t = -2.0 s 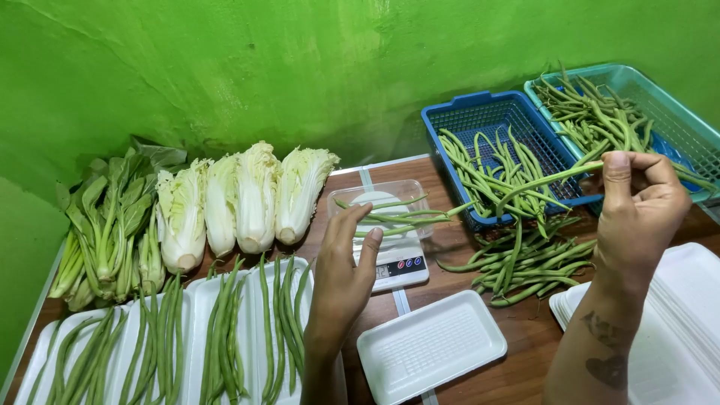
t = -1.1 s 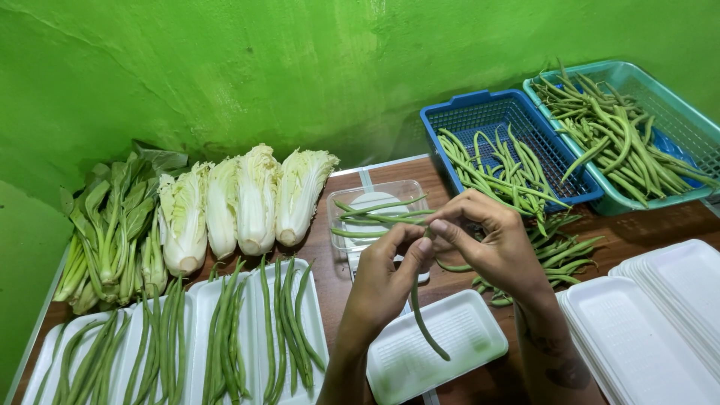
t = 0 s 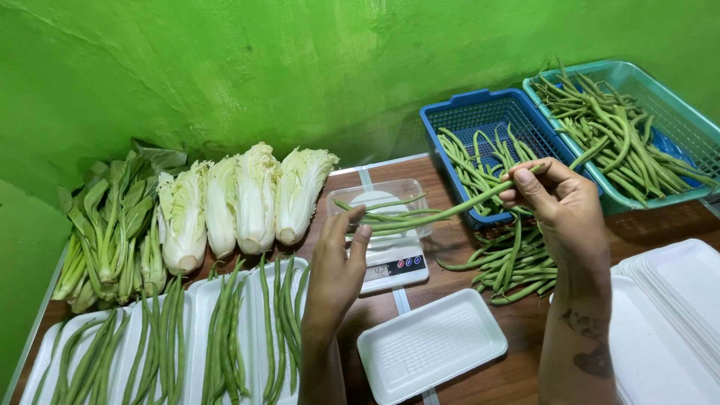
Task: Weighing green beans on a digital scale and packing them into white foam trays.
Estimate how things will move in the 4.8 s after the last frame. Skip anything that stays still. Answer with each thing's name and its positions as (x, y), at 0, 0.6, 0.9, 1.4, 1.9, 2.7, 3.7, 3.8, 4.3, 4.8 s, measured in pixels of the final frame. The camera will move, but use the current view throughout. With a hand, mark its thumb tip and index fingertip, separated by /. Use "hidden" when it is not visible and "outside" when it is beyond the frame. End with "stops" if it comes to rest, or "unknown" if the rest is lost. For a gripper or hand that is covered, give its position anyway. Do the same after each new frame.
long green bean: (461, 208) (394, 209) stops
long green bean: hidden hidden hidden (510, 189) (574, 218) (440, 245) (390, 297) (388, 299) stops
left hand: (366, 227)/(365, 208) (337, 214)/(353, 205) (324, 213)/(354, 223) (344, 212)/(360, 224) (356, 215)/(365, 221) (390, 251)/(398, 252) (429, 258)/(431, 255) stops
right hand: (518, 172)/(509, 175) (506, 190)/(503, 184) (507, 228)/(523, 203) (545, 206)/(537, 185) (602, 235)/(598, 208) (492, 248)/(467, 240) (434, 237)/(420, 230) (435, 238)/(423, 237) (455, 210)/(446, 227) (432, 225)/(437, 235)

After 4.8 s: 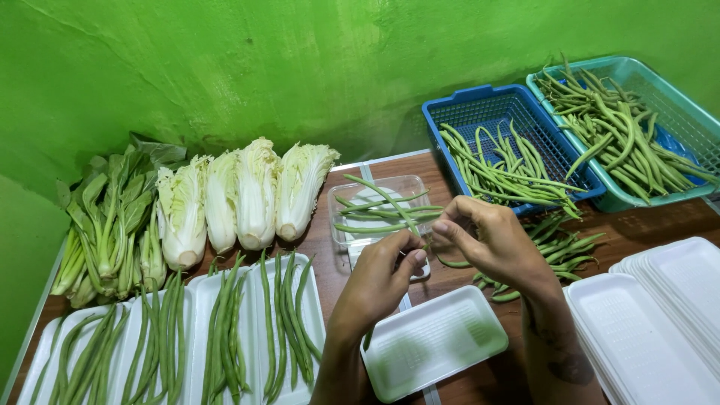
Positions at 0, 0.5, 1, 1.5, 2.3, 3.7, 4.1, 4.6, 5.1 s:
long green bean: (386, 292) (388, 292) (389, 291) (389, 292) (389, 290) (410, 295) (410, 289) (395, 295) (394, 293)
left hand: (428, 254)/(431, 255) (423, 251)/(428, 252) (421, 247)/(424, 249) (426, 251)/(427, 253) (423, 249)/(423, 256) (423, 262)/(420, 268) (428, 257)/(431, 250) stops
right hand: (435, 222)/(440, 232) (429, 239)/(429, 243) (430, 232)/(431, 237) (446, 234)/(438, 229) (448, 218)/(444, 226) (433, 238)/(432, 238) (432, 237)/(425, 234) (434, 236)/(420, 236) (426, 240)/(423, 244)

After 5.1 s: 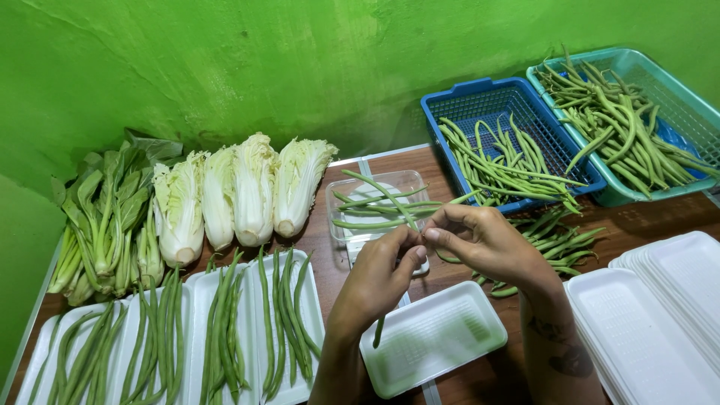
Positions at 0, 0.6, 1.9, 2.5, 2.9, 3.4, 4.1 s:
long green bean: (391, 290) (388, 291) (407, 283) (476, 212) (451, 182) (398, 211) (398, 211)
left hand: (425, 249)/(427, 248) (425, 247)/(428, 247) (427, 253)/(429, 250) (422, 257)/(428, 257) (359, 214)/(345, 178) (363, 213)/(354, 185) (369, 214)/(364, 189)
right hand: (424, 237)/(421, 240) (424, 241)/(420, 242) (430, 216)/(427, 221) (525, 153)/(526, 171) (496, 165)/(505, 163) (474, 180)/(476, 171) (461, 184)/(457, 178)

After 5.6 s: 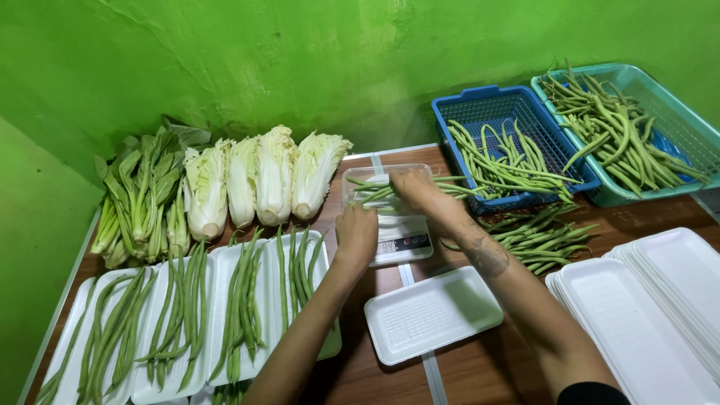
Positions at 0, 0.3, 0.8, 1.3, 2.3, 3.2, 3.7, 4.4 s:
bunch of green beans: (405, 189) (430, 150) (443, 290) (421, 283) (424, 283) (422, 286) (420, 289) (430, 290)
white foam tray: (433, 315) (433, 315) (434, 312) (421, 290) stops
left hand: (368, 221)/(372, 218) (368, 221)/(371, 213) (408, 365)/(380, 281) (391, 329)/(370, 255) (405, 295)/(398, 272) (409, 306)/(395, 273) (409, 328)/(394, 280) (390, 288)/(386, 284)
right hand: (403, 196)/(396, 184) (432, 159)/(424, 152) (457, 286)/(456, 295) (439, 284)/(422, 255) (448, 267)/(446, 266) (443, 283)/(440, 279) (436, 285)/(435, 282) (468, 276)/(465, 271)

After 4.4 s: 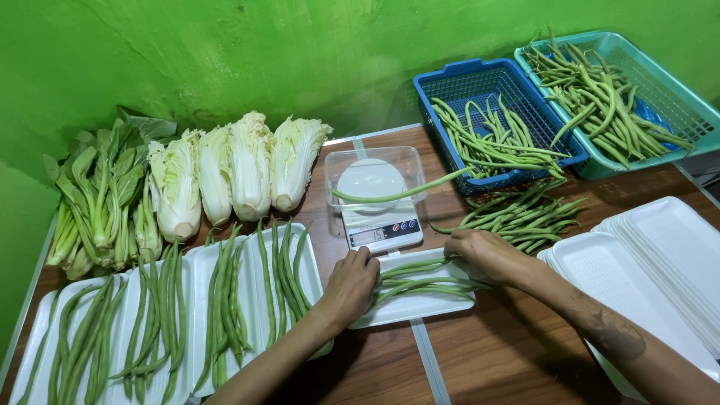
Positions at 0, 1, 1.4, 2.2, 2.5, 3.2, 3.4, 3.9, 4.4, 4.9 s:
long curved green bean: (403, 195) (403, 195) (403, 195) (403, 198) (442, 200) (421, 296) (418, 298) stops
left hand: (378, 281)/(373, 276) (393, 322)/(382, 261) (393, 327)/(380, 278) (394, 326)/(380, 266) (347, 265)/(352, 245) (392, 323)/(379, 268) (391, 322)/(380, 268) (393, 317)/(377, 264) (371, 307)/(363, 275) (379, 303)/(378, 273)
right hand: (456, 263)/(454, 257) (445, 269)/(442, 268) (428, 296)/(426, 284) (408, 204)/(398, 190) (449, 207)/(438, 206) (466, 277)/(457, 266) (463, 294)/(457, 285) (465, 297)/(450, 264) (453, 293)/(438, 262) (445, 295)/(433, 261)

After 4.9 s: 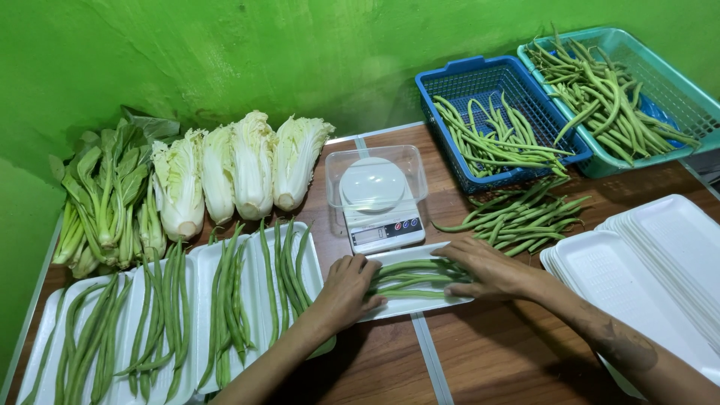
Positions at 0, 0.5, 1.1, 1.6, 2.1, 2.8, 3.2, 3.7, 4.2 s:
bunch of green beans: (414, 278) (421, 279) (421, 281) (421, 281) (416, 280) (423, 280) (444, 294) (397, 281) (355, 283)
long curved green bean: (416, 294) (425, 293) (426, 294) (426, 296) (418, 292) (423, 291) (439, 305) (392, 295) (357, 298)
white foam tray: (409, 281) (409, 281) (409, 281) (409, 281) (409, 281) (421, 282) (443, 298) (398, 289) (356, 298)
left hand: (381, 300)/(380, 271) (383, 305)/(377, 273) (380, 295)/(376, 274) (383, 300)/(378, 272) (380, 304)/(375, 273) (418, 305)/(399, 253) (416, 262)/(411, 272) (352, 267)/(362, 262) (302, 289)/(313, 282)
right hand: (447, 292)/(435, 259) (465, 262)/(457, 252) (470, 261)/(471, 265) (473, 263)/(460, 254) (449, 294)/(432, 261) (453, 317)/(434, 252) (508, 326)/(463, 250) (451, 307)/(424, 209) (404, 239)/(395, 225)

